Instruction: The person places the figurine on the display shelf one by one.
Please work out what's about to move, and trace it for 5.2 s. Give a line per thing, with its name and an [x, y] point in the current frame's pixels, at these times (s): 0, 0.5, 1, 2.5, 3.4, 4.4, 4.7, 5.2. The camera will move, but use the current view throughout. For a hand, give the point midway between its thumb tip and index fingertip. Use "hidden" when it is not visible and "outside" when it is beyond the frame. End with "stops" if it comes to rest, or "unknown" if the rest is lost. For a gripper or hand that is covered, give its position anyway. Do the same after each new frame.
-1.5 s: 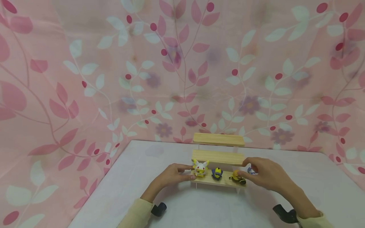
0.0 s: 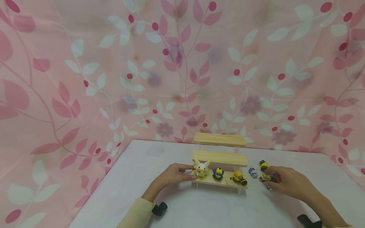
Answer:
dark-hooded Kuromi figurine: [271, 186] [271, 186] [274, 183] [268, 176] [251, 162] [225, 154] [218, 151] [209, 149]
right hand: [265, 183] [269, 185] [273, 186] [267, 180] [251, 165] [225, 157] [217, 154] [208, 152]

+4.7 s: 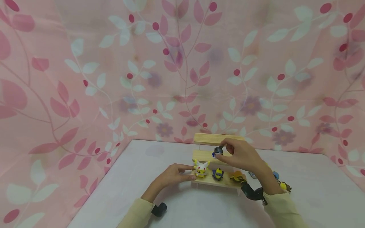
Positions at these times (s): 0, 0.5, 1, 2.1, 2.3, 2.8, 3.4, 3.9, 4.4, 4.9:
dark-hooded Kuromi figurine: [218, 151] [209, 150] [202, 151] [198, 150] stops
right hand: [217, 155] [208, 152] [202, 153] [200, 153] [200, 153] [208, 155] [224, 157] [234, 159] [243, 160] [252, 164]

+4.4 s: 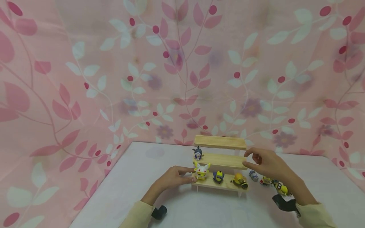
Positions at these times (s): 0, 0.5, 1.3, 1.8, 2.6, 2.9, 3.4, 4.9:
cream, green and red figurine: [266, 181] [266, 181] [266, 181] [266, 181] [266, 180] [266, 179] [266, 173] [244, 156]
right hand: [244, 163] [253, 166] [261, 173] [264, 175] [267, 178] [267, 177] [267, 173] [246, 154]

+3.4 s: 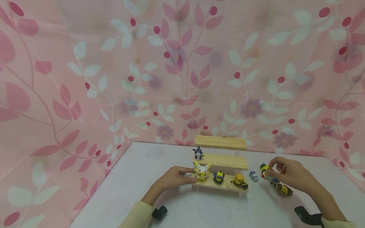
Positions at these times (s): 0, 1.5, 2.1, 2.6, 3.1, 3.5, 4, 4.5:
cream, green and red figurine: [267, 174] [246, 156] [234, 154] [225, 154] [219, 156] stops
right hand: [268, 173] [247, 155] [234, 152] [224, 152] [218, 152] stops

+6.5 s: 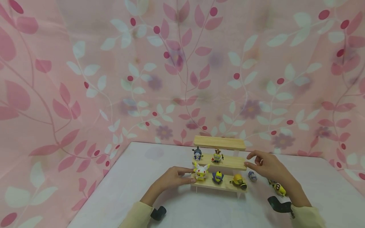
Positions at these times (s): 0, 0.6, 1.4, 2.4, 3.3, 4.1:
small light blue figurine: [252, 176] [252, 176] [252, 176] [250, 175] [252, 171] [255, 164]
right hand: [245, 163] [248, 167] [251, 174] [250, 179] [252, 175] [254, 167]

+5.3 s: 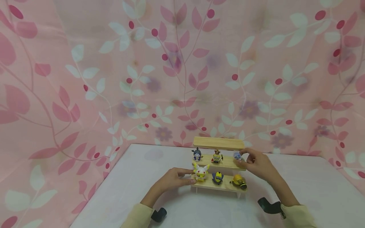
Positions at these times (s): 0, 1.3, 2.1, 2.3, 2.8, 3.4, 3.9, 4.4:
right hand: [236, 159] [236, 163] [240, 163] [244, 164] [254, 170] [261, 177] [268, 182] [273, 187]

